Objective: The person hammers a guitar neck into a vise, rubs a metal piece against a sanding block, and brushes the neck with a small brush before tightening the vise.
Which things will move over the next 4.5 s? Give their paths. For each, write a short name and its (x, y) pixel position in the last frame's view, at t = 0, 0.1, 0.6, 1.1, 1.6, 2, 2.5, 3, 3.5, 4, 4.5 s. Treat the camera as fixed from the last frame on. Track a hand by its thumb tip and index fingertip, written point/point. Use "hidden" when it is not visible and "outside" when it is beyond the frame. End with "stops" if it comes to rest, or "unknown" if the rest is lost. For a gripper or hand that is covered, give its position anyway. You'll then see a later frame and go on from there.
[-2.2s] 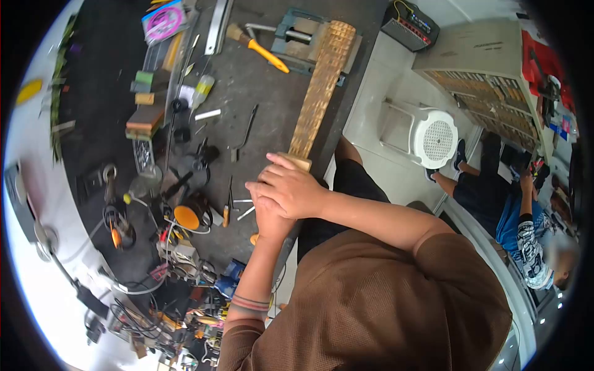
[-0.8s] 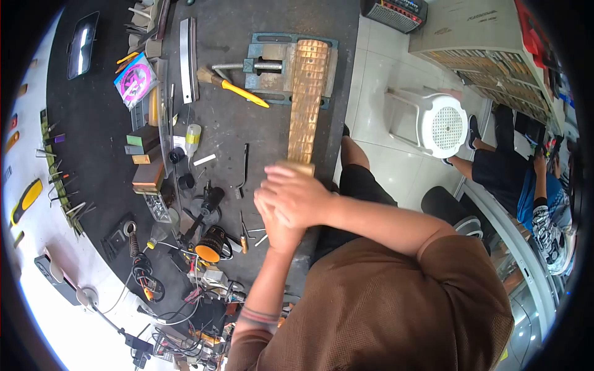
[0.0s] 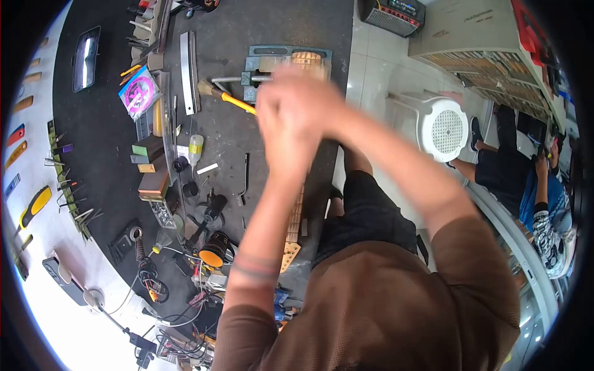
wooden sanding block with red sandpaper: (303, 74) (315, 35) (304, 116) (295, 183) (302, 118) (316, 37) (303, 118) (296, 194) (307, 120) (307, 111) (307, 101)
left hand: (314, 118)/(298, 91) (318, 64)/(301, 42) (310, 151)/(296, 127) (303, 199)/(287, 180) (307, 154)/(291, 129) (320, 68)/(299, 43) (312, 159)/(296, 135) (303, 208)/(288, 190) (309, 153)/(294, 132) unknown
right hand: (272, 115)/(272, 105) (274, 57)/(269, 49) (277, 155)/(272, 144) (272, 208)/(270, 201) (269, 160)/(268, 150) (276, 70)/(270, 64) (275, 160)/(272, 153) (274, 216)/(269, 209) (273, 154)/(271, 142) unknown

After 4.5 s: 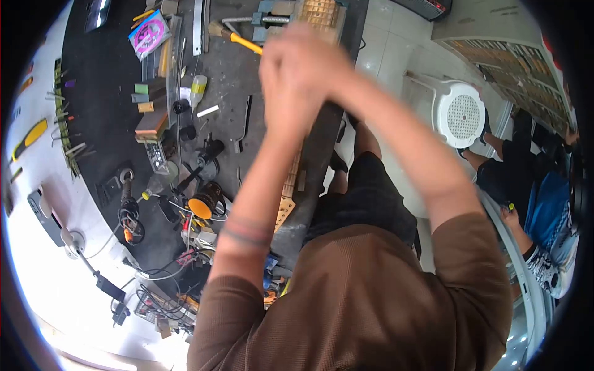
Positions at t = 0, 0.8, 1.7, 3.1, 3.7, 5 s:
wooden sanding block with red sandpaper: (317, 39) hidden (300, 134) (299, 118) (297, 125) (206, 146)
left hand: (314, 69)/(298, 49) (324, 50)/(305, 26) (297, 147)/(281, 130) (295, 131)/(285, 113) (295, 140)/(279, 121) (169, 140)/(209, 104)
right hand: (276, 68)/(275, 62) (283, 35)/(278, 30) (266, 153)/(267, 147) (265, 138)/(267, 131) (261, 150)/(264, 143) (242, 8)/(227, 4)

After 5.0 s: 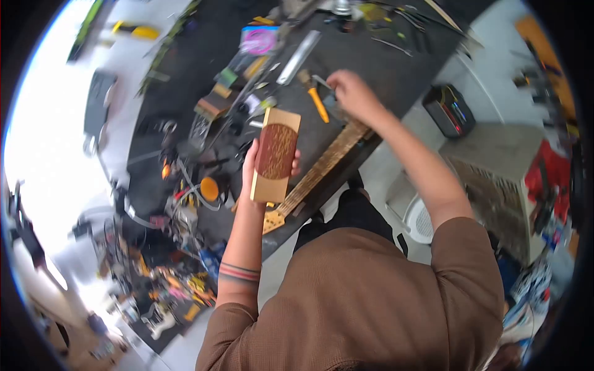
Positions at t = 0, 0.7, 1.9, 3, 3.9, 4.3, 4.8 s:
wooden sanding block with red sandpaper: (276, 155) (274, 283) (295, 233) (288, 264) (282, 274) (290, 273) (292, 288)
yellow-handled paintbrush: (315, 96) (315, 96) (410, 105) (320, 189) (288, 206) (295, 128) (297, 141)
small black wire brush: (287, 150) (287, 150) (287, 150) (287, 150) (287, 150) (287, 150) (278, 174)
left hand: (255, 136)/(291, 133) (258, 277)/(271, 267) (278, 228)/(289, 213) (268, 270)/(278, 248) (261, 283)/(269, 259) (270, 281)/(275, 257) (276, 299)/(275, 275)
right hand: (337, 86)/(331, 76) (282, 150)/(280, 146) (421, 107)/(410, 102) (334, 197)/(319, 188) (300, 195)/(293, 192) (290, 131)/(289, 121) (274, 175)/(272, 173)

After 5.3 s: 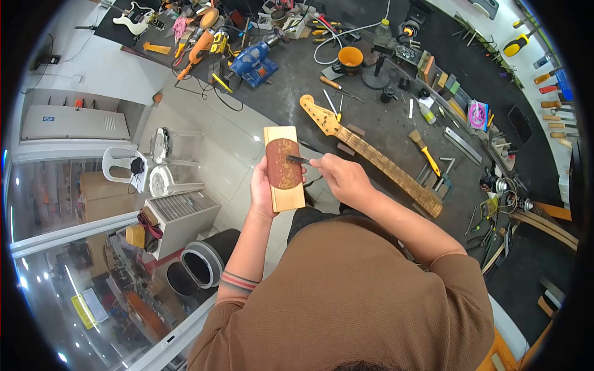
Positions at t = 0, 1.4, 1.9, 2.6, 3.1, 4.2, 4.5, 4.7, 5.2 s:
wooden sanding block with red sandpaper: (284, 169) (290, 183) (299, 183) (293, 184) (298, 181) (299, 180) (298, 178) (304, 179) (303, 177)
small black wire brush: (307, 162) (313, 173) (311, 180) (323, 187) (315, 190) (311, 194) (312, 197) (315, 196) (325, 199)
left hand: (268, 154)/(296, 148) (273, 167)/(304, 163) (281, 167)/(310, 166) (276, 168)/(304, 164) (279, 165)/(308, 160) (280, 164)/(308, 160) (280, 163)/(309, 159) (283, 163)/(312, 159) (286, 161)/(314, 157)
right hand: (319, 165)/(314, 158) (333, 177)/(323, 172) (331, 185)/(322, 178) (337, 192)/(329, 187) (332, 193)/(326, 187) (330, 200)/(322, 194) (332, 203)/(323, 196) (332, 203)/(323, 195) (337, 204)/(331, 197)

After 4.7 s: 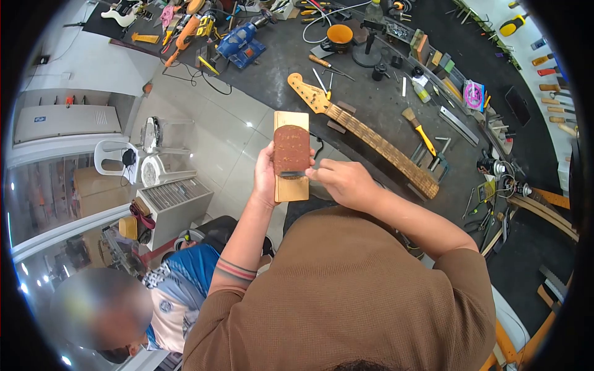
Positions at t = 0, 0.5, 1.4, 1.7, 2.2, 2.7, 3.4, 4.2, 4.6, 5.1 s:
wooden sanding block with red sandpaper: (291, 156) (290, 153) (262, 155) (232, 161) (274, 168) (279, 169) (279, 168) (288, 170) (279, 167) (285, 164)
small black wire brush: (303, 173) (313, 177) (328, 159) (394, 121) (274, 165) (294, 156) (298, 152) (306, 145) (311, 150) (298, 157)
left hand: (268, 140)/(299, 135) (271, 137)/(301, 133) (245, 142)/(271, 137) (227, 165)/(228, 162) (253, 151)/(279, 147) (259, 152)/(287, 149) (262, 151)/(293, 149) (270, 151)/(300, 151) (265, 148)/(296, 149) (264, 146)/(297, 146)
right hand: (320, 181)/(311, 172) (326, 181)/(319, 174) (344, 163)/(339, 155) (397, 125)/(397, 118) (296, 164)/(286, 157) (310, 155)/(301, 148) (317, 153)/(308, 147) (327, 149)/(320, 144) (325, 154)/(320, 148) (322, 162)/(315, 155)

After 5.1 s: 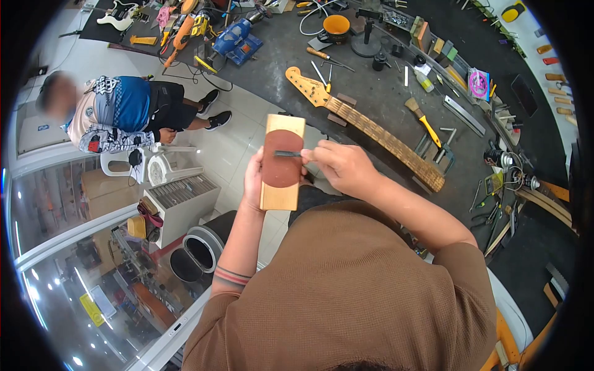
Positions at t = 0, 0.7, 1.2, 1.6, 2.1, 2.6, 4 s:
wooden sanding block with red sandpaper: (282, 162) (247, 159) (263, 181) (285, 161) (281, 159) (278, 164) (240, 120)
yellow-handled paintbrush: (424, 122) (424, 122) (423, 117) (384, 102) (306, 177) (350, 140) (408, 183)
small black wire brush: (296, 154) (348, 144) (375, 100) stops
left hand: (261, 145)/(294, 143) (231, 148)/(259, 139) (250, 168)/(271, 167) (270, 144)/(293, 144) (266, 145)/(283, 144) (269, 146)/(284, 149) (241, 104)/(254, 111)
right hand: (319, 160)/(311, 153) (362, 151)/(356, 143) (422, 114)/(427, 107) (383, 110)/(385, 101) (316, 170)/(309, 162) (357, 151)/(349, 142) (401, 186)/(406, 182)

